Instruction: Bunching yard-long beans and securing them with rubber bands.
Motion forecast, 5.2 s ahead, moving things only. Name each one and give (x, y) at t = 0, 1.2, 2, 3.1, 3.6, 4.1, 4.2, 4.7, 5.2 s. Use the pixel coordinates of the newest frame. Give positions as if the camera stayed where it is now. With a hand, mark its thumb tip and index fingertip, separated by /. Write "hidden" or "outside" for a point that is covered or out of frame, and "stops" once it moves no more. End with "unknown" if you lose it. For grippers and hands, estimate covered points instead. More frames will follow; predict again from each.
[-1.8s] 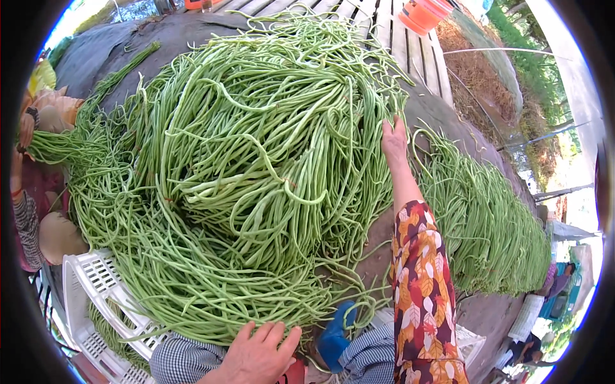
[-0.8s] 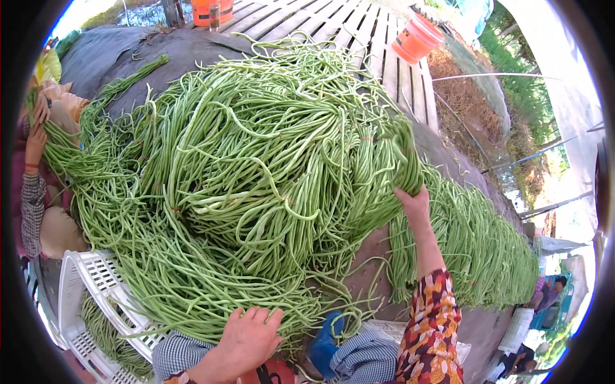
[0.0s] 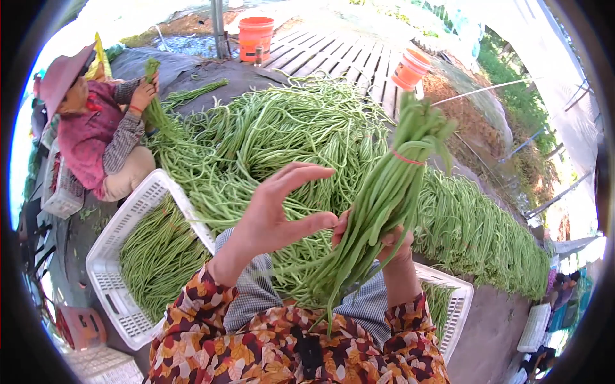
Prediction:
bunch of yard-long beans with red rubber band: (380, 211) (252, 245) (198, 254) (198, 253) (202, 256) (203, 254) (204, 256) stops
single yard-long bean: hidden hidden (277, 257) (349, 214) hidden hidden hidden hidden hidden
left hand: (327, 208)/(324, 167) (259, 237)/(248, 216) (174, 237)/(174, 228) (181, 246)/(170, 227) (188, 252)/(179, 232) (189, 248)/(178, 226) (190, 248)/(179, 226) (195, 250)/(189, 228) (200, 258)/(188, 229)
right hand: (393, 242)/(346, 213) (279, 246)/(283, 231) (285, 289)/(291, 282) (360, 197)/(359, 198) (219, 258)/(226, 250) (233, 255)/(234, 249) (228, 260)/(229, 253) (207, 254)/(205, 237) (213, 258)/(218, 253)

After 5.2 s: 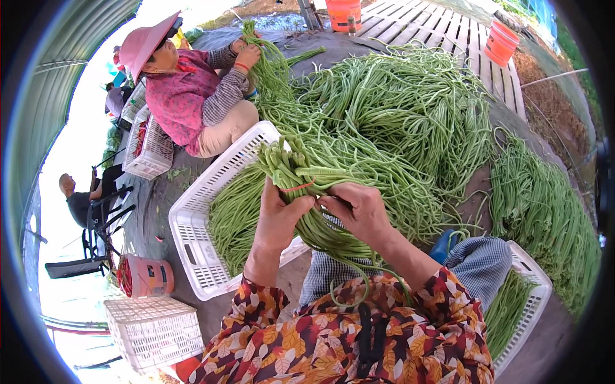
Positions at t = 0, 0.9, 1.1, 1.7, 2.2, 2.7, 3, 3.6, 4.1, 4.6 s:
bunch of yard-long beans with red rubber band: (312, 204) (289, 206) (296, 205) (305, 217) (312, 214) (316, 208) (329, 200) (353, 208) (350, 219) (347, 204)
single yard-long bean: hidden (354, 230) (377, 228) outside (399, 122) hidden hidden hidden hidden hidden
left hand: (310, 199)/(299, 167) (276, 189)/(274, 162) (281, 190)/(280, 163) (302, 193)/(293, 170) (309, 191)/(302, 174) (309, 185)/(305, 163) (322, 179)/(323, 156) (361, 196)/(357, 175) (365, 216)/(363, 195) (339, 183)/(344, 168)
right hand: (324, 201)/(330, 196) (368, 234)/(362, 215) (388, 241)/(387, 228) outside (406, 137)/(403, 147) (423, 99)/(416, 97) (350, 209)/(352, 189) (367, 190)/(353, 163) (360, 198)/(365, 186) (364, 149)/(365, 122)

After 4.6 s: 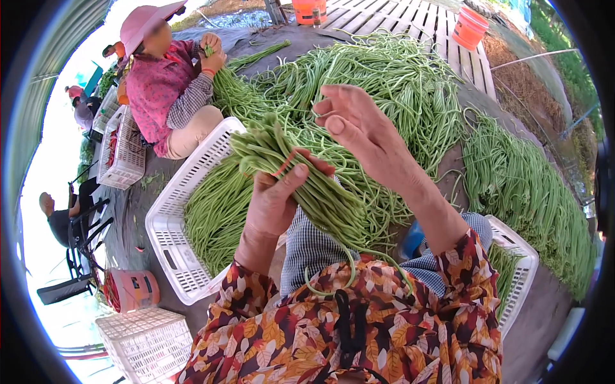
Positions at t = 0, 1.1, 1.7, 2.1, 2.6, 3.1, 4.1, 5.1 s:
bunch of yard-long beans with red rubber band: (312, 189) (330, 135) (350, 132) (348, 155) (375, 123) (427, 106) (470, 126) (488, 162)
left hand: (302, 168)/(307, 153) (301, 155)/(372, 35) (357, 102)/(352, 87) (336, 118)/(336, 107) (339, 175)/(336, 169) (334, 173)/(324, 172) (340, 184)/(327, 176) (412, 216)/(412, 223)
right hand: (323, 131)/(325, 106) (381, 223)/(343, 208) (349, 183)/(350, 150) (362, 198)/(347, 189) (385, 177)/(373, 162) (419, 150)/(406, 134) (463, 152)/(450, 136) (515, 138)/(501, 119)

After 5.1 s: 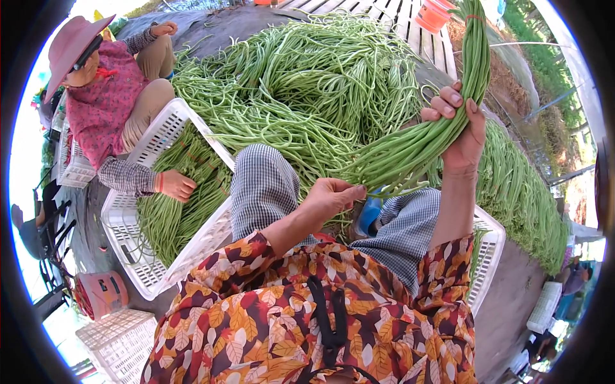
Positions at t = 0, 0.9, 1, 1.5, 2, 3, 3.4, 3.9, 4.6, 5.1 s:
bunch of yard-long beans with red rubber band: (444, 130) (476, 110) (474, 104) (453, 99) (444, 117) (327, 105) (313, 96) (321, 110) (313, 117) (293, 123)
left hand: (364, 189)/(364, 197) (344, 205)/(340, 204) (343, 198)/(339, 197) (377, 171)/(366, 159) (338, 184)/(340, 175) (364, 121)/(369, 98) (338, 117)/(350, 84) (328, 137)/(344, 105) (331, 137)/(341, 119) (307, 136)/(315, 117)
right hand: (474, 105)/(458, 86) (528, 78)/(519, 70) (526, 73)/(517, 68) (508, 69)/(500, 66) (486, 86)/(480, 87) (317, 199)/(316, 175) (352, 202)/(355, 183) (346, 102)/(347, 102) (339, 102)/(339, 107) (322, 137)/(335, 138)

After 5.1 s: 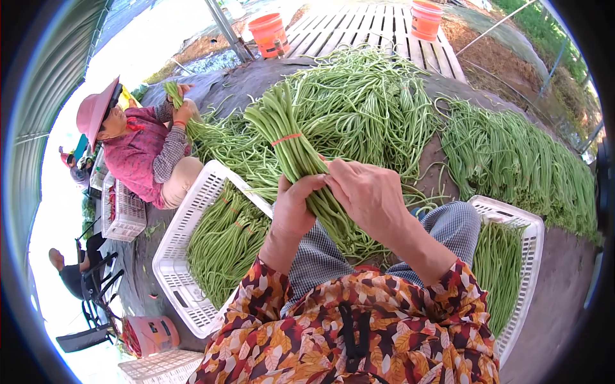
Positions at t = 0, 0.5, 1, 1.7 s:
bunch of yard-long beans with red rubber band: (306, 173) (239, 180) (218, 231) (228, 222)
left hand: (320, 181)/(323, 163) (234, 175)/(238, 153) (205, 260)/(210, 247) (213, 259)/(215, 246)
right hand: (331, 180)/(341, 178) (391, 165)/(398, 168) (300, 187)/(295, 167) (309, 242)/(309, 226)

